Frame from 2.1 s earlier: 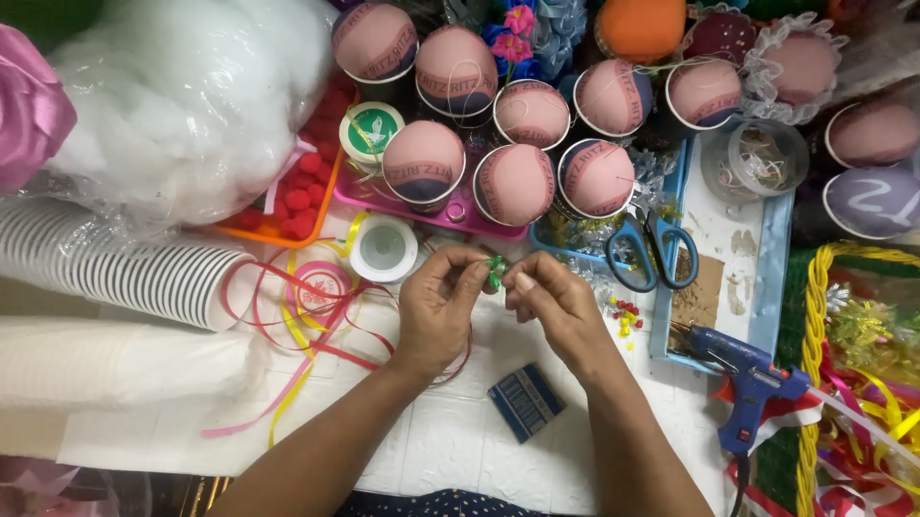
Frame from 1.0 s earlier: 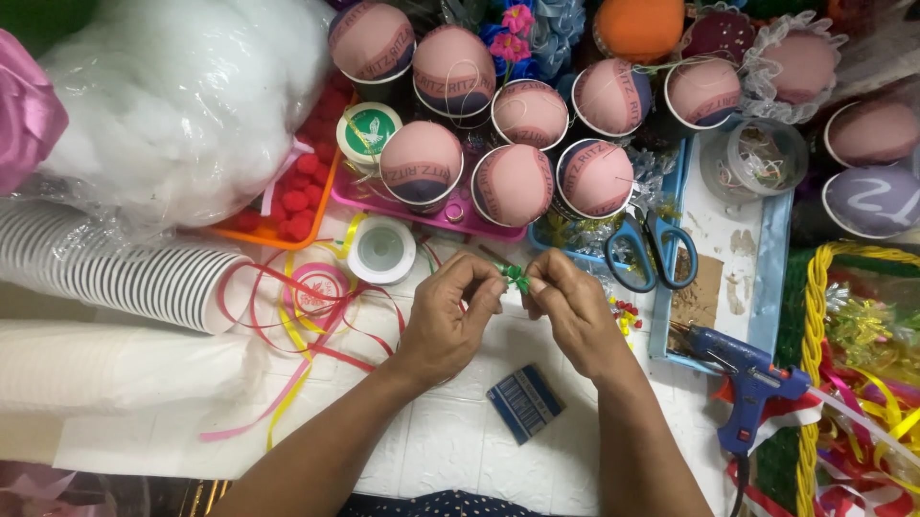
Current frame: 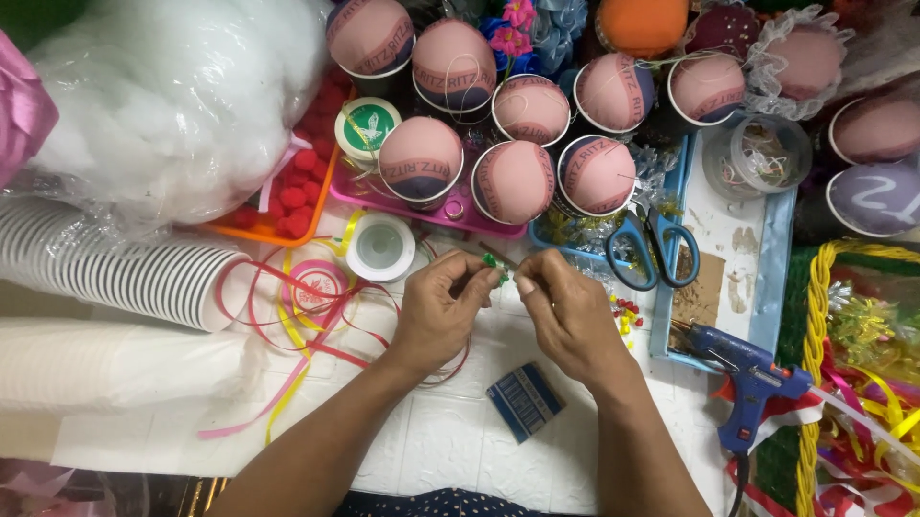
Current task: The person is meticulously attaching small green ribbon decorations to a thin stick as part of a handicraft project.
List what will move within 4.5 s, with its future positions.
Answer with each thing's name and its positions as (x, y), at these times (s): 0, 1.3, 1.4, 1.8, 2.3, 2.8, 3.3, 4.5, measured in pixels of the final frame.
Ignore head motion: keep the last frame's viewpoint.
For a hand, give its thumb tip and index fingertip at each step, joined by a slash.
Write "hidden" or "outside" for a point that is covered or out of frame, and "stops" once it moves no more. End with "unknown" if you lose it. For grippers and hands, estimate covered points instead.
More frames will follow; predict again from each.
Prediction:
left hand: (496, 265)/(497, 280) (498, 269)/(499, 290) (499, 268)/(500, 292) (497, 266)/(500, 286) (503, 273)/(497, 291) (492, 264)/(496, 283) (497, 266)/(499, 274) (507, 284)/(507, 295)

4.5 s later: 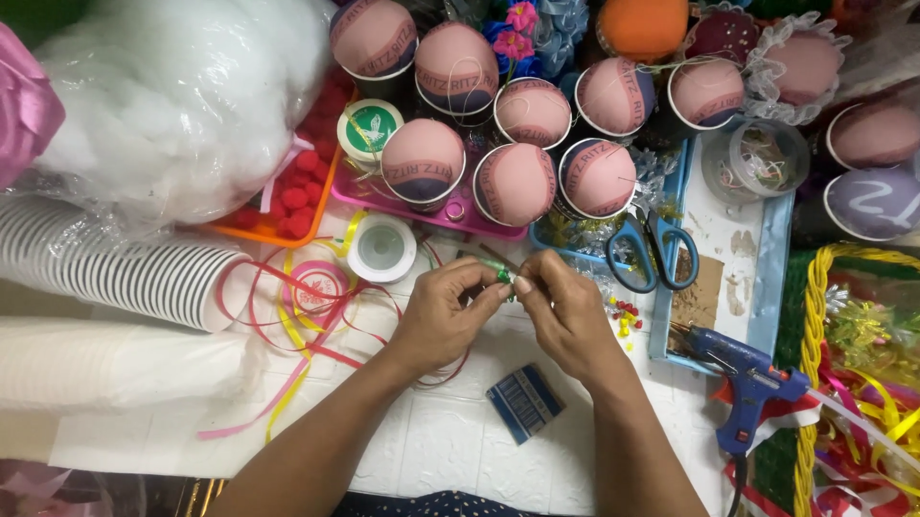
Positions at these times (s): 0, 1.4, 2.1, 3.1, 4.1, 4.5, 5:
left hand: (508, 286)/(507, 297) (497, 283)/(504, 290) (496, 278)/(500, 278) (500, 277)/(505, 279) (506, 282)/(506, 284) stops
right hand: (527, 277)/(519, 287) (516, 286)/(512, 295) (521, 281)/(517, 288) (519, 283)/(512, 280) (519, 279)/(512, 274) (509, 288)/(508, 292) (522, 282)/(518, 288)

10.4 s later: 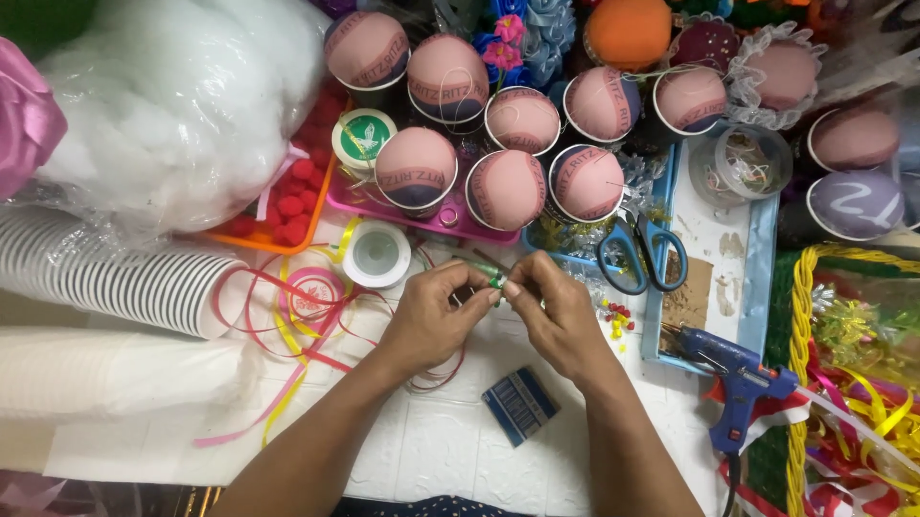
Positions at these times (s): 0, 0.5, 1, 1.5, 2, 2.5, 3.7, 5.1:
left hand: (496, 290)/(492, 293) (498, 291)/(492, 292) (501, 294)/(505, 295) (497, 284)/(500, 292) (506, 289)/(505, 295) (490, 273)/(491, 282) (488, 271)/(487, 289) (492, 281)/(495, 286)
right hand: (510, 284)/(510, 286) (507, 284)/(498, 272) (516, 282)/(510, 286) (516, 276)/(510, 284) (510, 281)/(504, 282) (497, 291)/(499, 289) (509, 286)/(501, 288) (527, 271)/(511, 271)

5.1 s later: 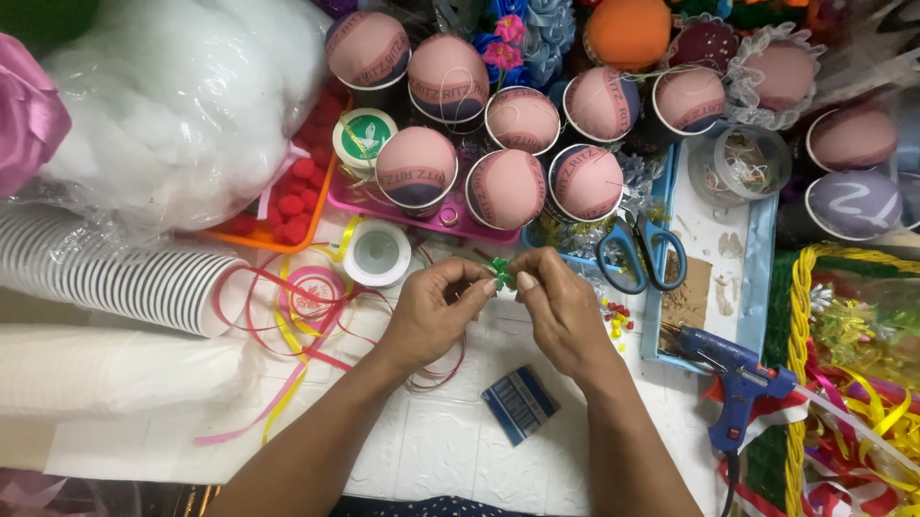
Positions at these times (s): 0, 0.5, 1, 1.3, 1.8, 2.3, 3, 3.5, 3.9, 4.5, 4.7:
small green ribbon bow: (502, 273) (503, 282) (507, 280) (601, 270) (596, 324) (557, 350) hidden hidden hidden hidden hidden
long thin wooden stick: hidden hidden hidden (570, 338) (570, 338) (531, 355) (545, 367) (537, 364) (553, 389) stops
short thin wooden stick: (491, 258) (491, 258) (491, 258) (491, 258) (547, 301) (540, 316) (528, 343) (512, 360) stops
left hand: (492, 280)/(495, 285) (498, 281)/(497, 272) (497, 282)/(497, 282) (483, 273)/(490, 268) (523, 290)/(529, 292) (507, 273)/(510, 277) (495, 324)/(493, 336) (501, 299)/(509, 273) (449, 275)/(469, 261) (392, 316)/(392, 299) (417, 323)/(405, 306)
right hand: (527, 270)/(511, 270) (507, 287)/(506, 295) (512, 279)/(504, 286) (607, 275)/(591, 278) (596, 332)/(600, 333) (564, 355)/(564, 360) (582, 321)/(576, 318) (556, 377)/(553, 376) (550, 318)/(548, 314) (489, 292)/(496, 279) (488, 309)/(492, 299)

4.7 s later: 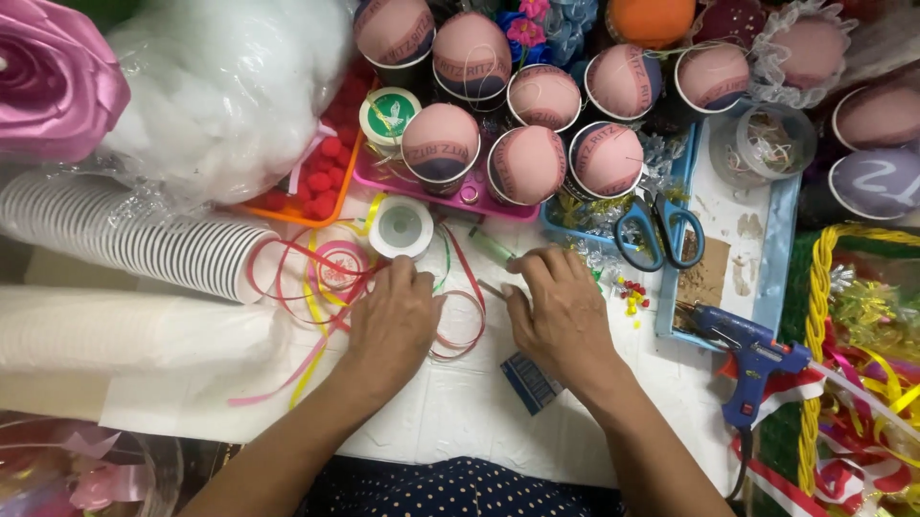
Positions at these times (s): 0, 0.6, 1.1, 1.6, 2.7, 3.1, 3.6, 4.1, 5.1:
white spool of green ribbon: (401, 228) (401, 228) (416, 227) (405, 223) (401, 232) (402, 232) (400, 223) (376, 212) (376, 212)
thin green ribbon strand: (444, 264) (456, 281) (490, 355) (483, 326) (528, 295) (629, 288) (659, 308) (585, 275) (604, 203)
left hand: (438, 297)/(426, 281) (463, 306)/(464, 300) (501, 419)/(510, 413) (514, 392)/(513, 384) (525, 275)/(521, 263) (417, 252)/(416, 219) (425, 249)/(407, 212) (461, 279)/(484, 243) (588, 223)/(587, 240)
right hand: (508, 284)/(511, 274) (460, 304)/(440, 278) (427, 301)/(402, 264) (416, 273)/(426, 224) (536, 278)/(518, 266) (652, 281)/(627, 268) (696, 303)/(665, 290) (613, 283)/(577, 289) (661, 221)/(633, 182)

